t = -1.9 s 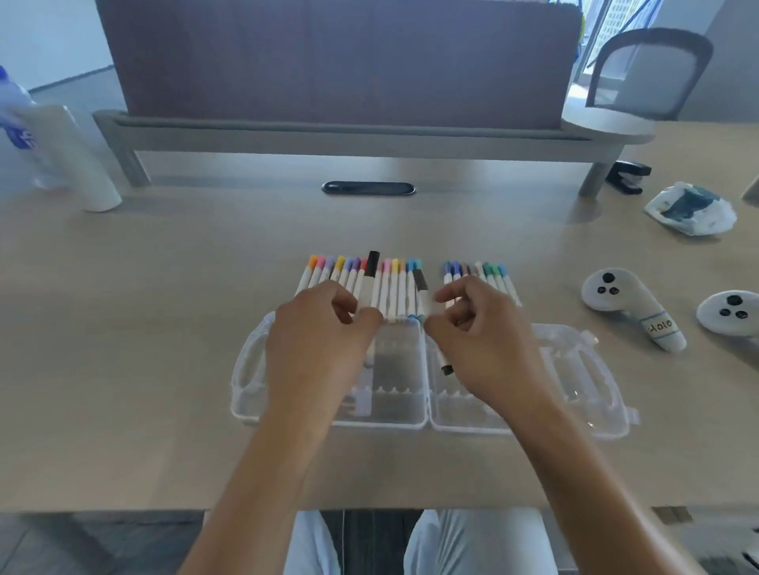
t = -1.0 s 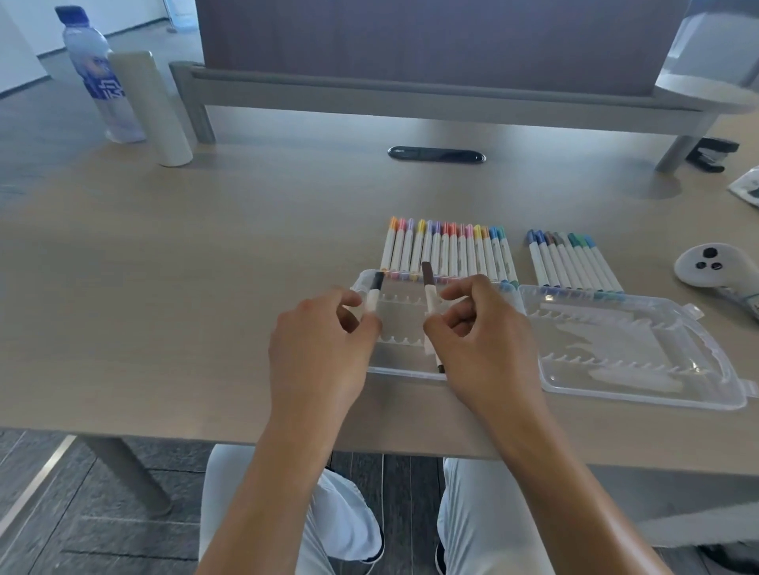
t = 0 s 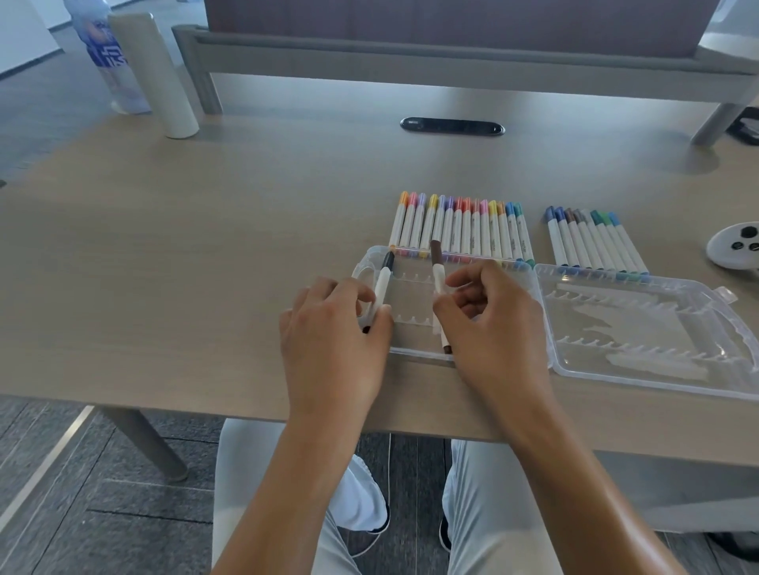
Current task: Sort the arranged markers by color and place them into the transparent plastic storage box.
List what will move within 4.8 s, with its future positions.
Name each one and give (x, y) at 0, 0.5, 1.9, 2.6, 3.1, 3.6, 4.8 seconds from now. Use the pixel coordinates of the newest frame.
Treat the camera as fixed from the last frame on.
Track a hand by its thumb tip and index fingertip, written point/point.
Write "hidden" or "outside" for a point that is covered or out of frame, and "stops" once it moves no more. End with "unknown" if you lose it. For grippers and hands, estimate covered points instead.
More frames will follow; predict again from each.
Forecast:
dark brown-capped marker: (441, 296) (439, 299) (395, 297) stops
left hand: (383, 305)/(373, 300) (388, 306)/(378, 296) (364, 314)/(355, 283) (382, 338)/(372, 290) (387, 332)/(371, 285) (615, 267)/(576, 239) (561, 224)/(556, 208)
right hand: (442, 292)/(449, 279) (440, 292)/(446, 280) (393, 286)/(401, 281) (394, 300)/(398, 281) (408, 304)/(405, 280) (660, 270)/(653, 266) (584, 225)/(592, 230)

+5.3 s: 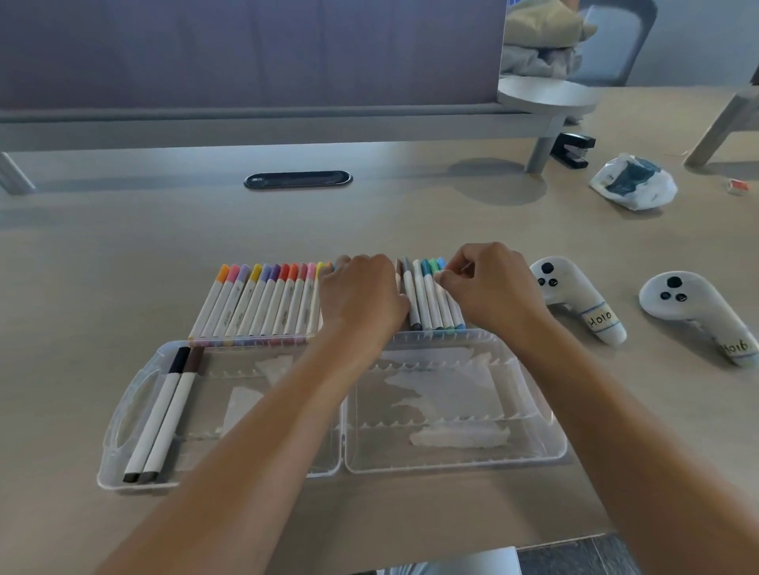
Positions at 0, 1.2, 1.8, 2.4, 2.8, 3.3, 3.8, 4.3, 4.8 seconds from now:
light brown-capped marker: hidden (294, 299) (153, 409) (185, 410) (188, 407) stops
gray-capped marker: (412, 295) (399, 291) (235, 403) (241, 412) (236, 413) (190, 416) (206, 408) stops
left hand: (394, 289)/(383, 289) (288, 306)/(289, 313) (147, 415)/(149, 404) (188, 411)/(178, 381) (170, 436)/(186, 407) (121, 473)/(141, 413) (126, 479)/(150, 417) (261, 392)/(263, 350) (430, 295)/(415, 280)
right hand: (441, 271)/(446, 277) (389, 277)/(407, 300) (233, 401)/(241, 434) (231, 410)/(248, 427) (235, 412)/(244, 434) (180, 407)/(199, 440) (204, 398)/(212, 400) (363, 347)/(362, 354) (470, 294)/(472, 292)

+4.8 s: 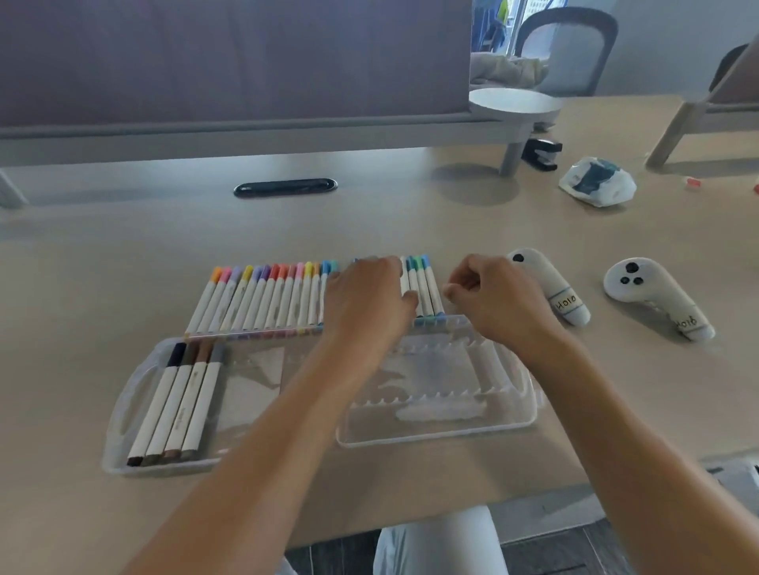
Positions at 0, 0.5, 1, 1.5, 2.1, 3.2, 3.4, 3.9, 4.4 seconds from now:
off-white-capped marker: (406, 288) (406, 288) (401, 276) (307, 297) (236, 308) (210, 393) (217, 389) stops
navy-capped marker: (348, 293) (348, 293) (348, 293) (348, 293) (353, 289) (274, 390) (269, 391) (235, 389) (236, 389)
left hand: (410, 285)/(396, 272) (410, 272)/(397, 279) (405, 275)/(396, 277) (296, 297)/(295, 290) (229, 316)/(230, 305) (210, 379)/(208, 364) (212, 405)/(215, 386) (170, 424)/(161, 390) (175, 420)/(175, 382)
right hand: (447, 284)/(450, 282) (451, 285)/(452, 286) (454, 283)/(454, 290) (386, 282)/(387, 283) (353, 275)/(370, 292) (261, 387)/(276, 404) (257, 388)/(270, 405) (228, 380)/(238, 403) (229, 372)/(245, 379)

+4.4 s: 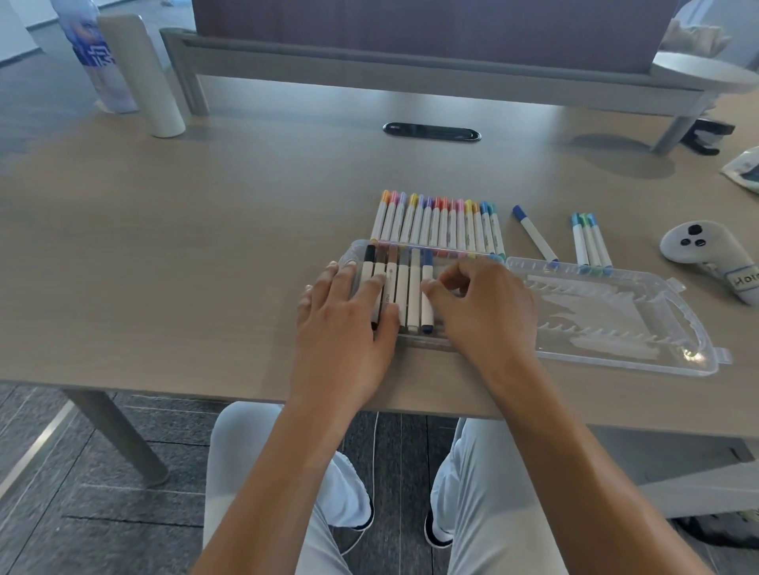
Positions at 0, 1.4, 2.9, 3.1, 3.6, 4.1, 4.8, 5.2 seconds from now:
royal blue-capped marker: (536, 235) (544, 238) (432, 270) (427, 290) (439, 290) stops
light blue-capped marker: (600, 243) (603, 244) (504, 282) (481, 294) (484, 292) (475, 296) (452, 294) (452, 296)
left hand: (388, 301)/(379, 273) (557, 240)/(557, 234) (437, 273)/(429, 269) (434, 289)/(426, 287) (448, 279)/(442, 270) (444, 288)/(434, 275) (414, 307)/(403, 284) (414, 302)/(403, 281)
right hand: (430, 273)/(438, 283) (600, 245)/(596, 231) (505, 282)/(510, 269) (479, 290)/(489, 276) (482, 292)/(489, 277) (472, 291)/(480, 282) (451, 283)/(452, 282) (454, 288)/(452, 284)

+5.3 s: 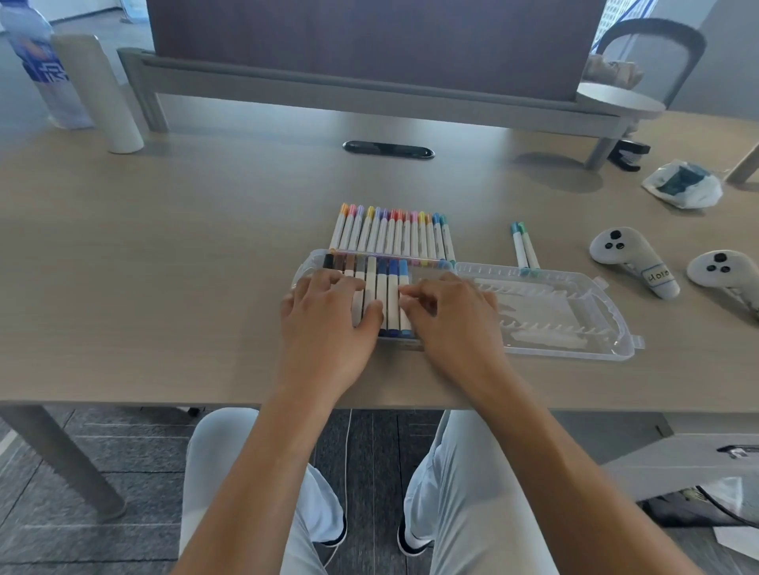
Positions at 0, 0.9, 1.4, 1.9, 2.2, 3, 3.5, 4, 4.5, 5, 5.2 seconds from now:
cerulean blue-capped marker: (439, 239) (439, 239) (439, 239) (439, 239) (444, 238) (475, 230) (529, 241) (533, 248) (527, 243) (434, 295) (423, 296)
dark teal-capped marker: (519, 249) (519, 249) (488, 243) (465, 242) hidden hidden hidden (469, 242) (465, 222) (374, 258) (369, 267)
green-capped marker: (529, 248) (529, 248) (496, 242) (473, 241) hidden hidden (493, 242) stops
left hand: (374, 298)/(361, 280) (463, 241)/(443, 232) (461, 245)/(444, 240) (408, 238)/(396, 224) (382, 246)/(375, 234) (411, 238)/(407, 224) (480, 233)/(466, 229) (487, 236)/(465, 235) (477, 216)/(460, 232) (375, 266)/(372, 275) (363, 276)/(361, 285)
right hand: (407, 291)/(403, 285) (522, 248)/(531, 238) (484, 243)/(488, 237) (449, 242)/(455, 229) (446, 239)/(462, 240) (476, 232)/(482, 245) (535, 244)/(538, 255) (542, 249)/(542, 261) (532, 243)/(535, 256) (432, 290)/(445, 314) (422, 296)/(431, 316)

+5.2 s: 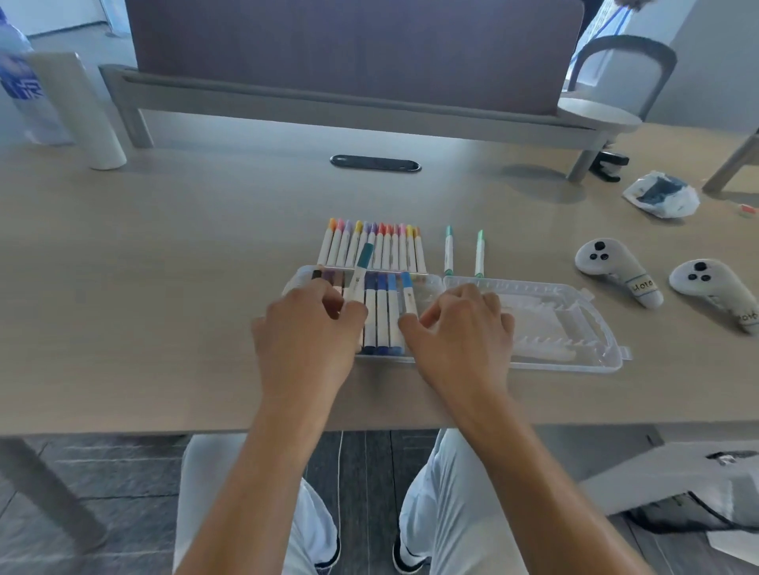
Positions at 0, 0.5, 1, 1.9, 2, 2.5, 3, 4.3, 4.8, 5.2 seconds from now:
dark teal-capped marker: (357, 283) (361, 288) (378, 292) (422, 312) stops
turquoise-capped marker: (448, 253) (448, 253) (448, 253) (448, 253) (448, 253) (448, 253) (450, 248) (434, 316) stops
green-capped marker: (479, 256) (479, 256) (479, 256) (479, 256) (479, 256) (479, 256) (481, 252) (474, 297) (472, 307) (463, 313)
left hand: (350, 294)/(349, 303) (361, 300)/(358, 298) (378, 300)/(374, 298) (425, 302)/(418, 293) (423, 303)/(416, 294) (450, 263)/(438, 260) (454, 243)/(442, 242) (447, 305)/(431, 292) (440, 305)/(429, 299) (431, 317)/(415, 301)
right hand: (410, 313)/(420, 333) (411, 305)/(414, 310) (398, 311)/(410, 309) (467, 302)/(466, 307) (467, 303)/(465, 307) (495, 277)/(493, 276) (476, 252)/(488, 250) (474, 296)/(474, 284) (472, 304)/(471, 293) (463, 309)/(466, 296)

